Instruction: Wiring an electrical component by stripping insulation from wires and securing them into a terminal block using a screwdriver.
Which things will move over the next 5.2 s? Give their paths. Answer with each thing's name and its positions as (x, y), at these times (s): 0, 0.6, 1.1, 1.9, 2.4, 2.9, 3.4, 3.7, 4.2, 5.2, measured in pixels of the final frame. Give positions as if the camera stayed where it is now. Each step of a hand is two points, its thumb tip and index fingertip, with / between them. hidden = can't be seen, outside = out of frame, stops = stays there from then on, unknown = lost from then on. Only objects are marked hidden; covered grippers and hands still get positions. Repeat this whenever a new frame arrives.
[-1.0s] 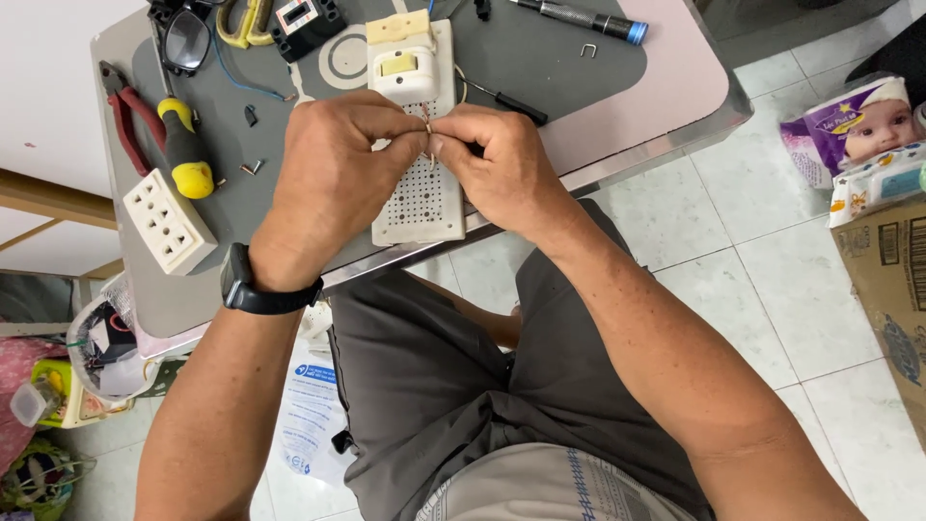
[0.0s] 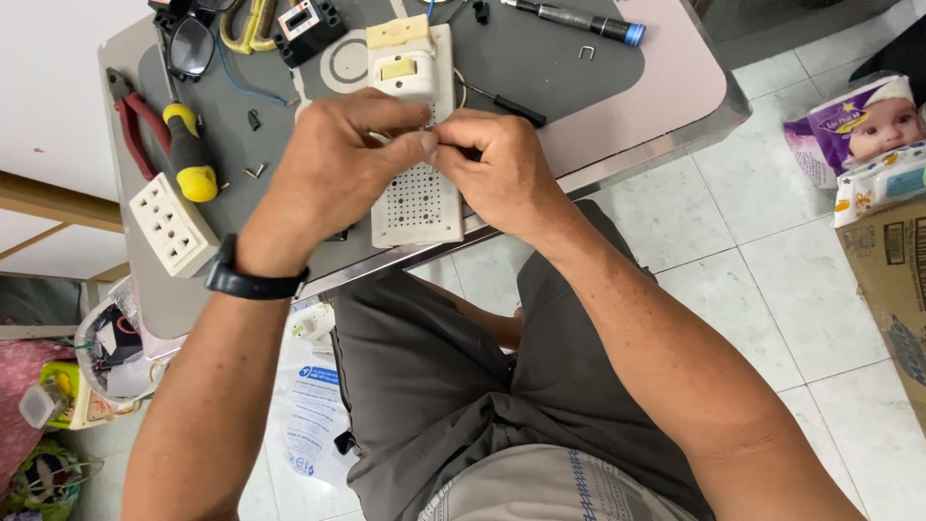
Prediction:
black rectangular plastic case: (337, 236) (337, 236) (337, 236) (337, 236) (337, 236) (337, 236) (337, 236) (337, 236) (337, 236) (306, 185)
white wire with stripped copper ends: (430, 132) (420, 138) (418, 140) (423, 152) (415, 148) (419, 146) (421, 151) (416, 150) (414, 152) (404, 152)
left hand: (429, 139)/(436, 119) (389, 57)/(401, 116) (416, 113)/(403, 132) (380, 122)/(371, 146) (409, 152)/(428, 104) (401, 81)/(343, 127) (398, 142)/(396, 153) (356, 56)/(320, 111) (400, 121)/(344, 156) (320, 201)/(298, 236)
right hand: (432, 144)/(450, 173) (421, 152)/(420, 152) (424, 150)/(420, 155) (427, 155)/(422, 160) (424, 153)/(419, 159) (426, 152)/(418, 153) (415, 168)/(426, 173) (412, 168)/(420, 173) stops

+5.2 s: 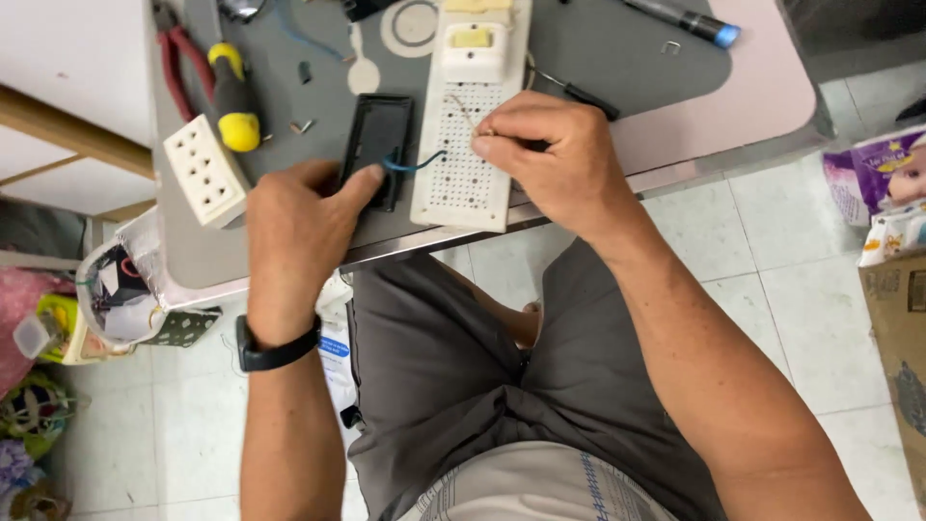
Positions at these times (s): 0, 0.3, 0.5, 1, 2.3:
black rectangular plastic case: (376, 149) (395, 133) (433, 139) (454, 102) (476, 105)
white wire with stripped copper ends: (473, 129) (481, 127) (476, 131) (476, 131) (490, 141)
left hand: (373, 168)/(344, 202) (368, 147)/(356, 154) (393, 133)/(392, 154) (397, 124)/(401, 119) (452, 151)/(447, 105)
right hand: (478, 142)/(481, 151) (479, 140)/(477, 130) (482, 144)/(476, 130) (487, 141)/(480, 136) (508, 134)/(485, 138)

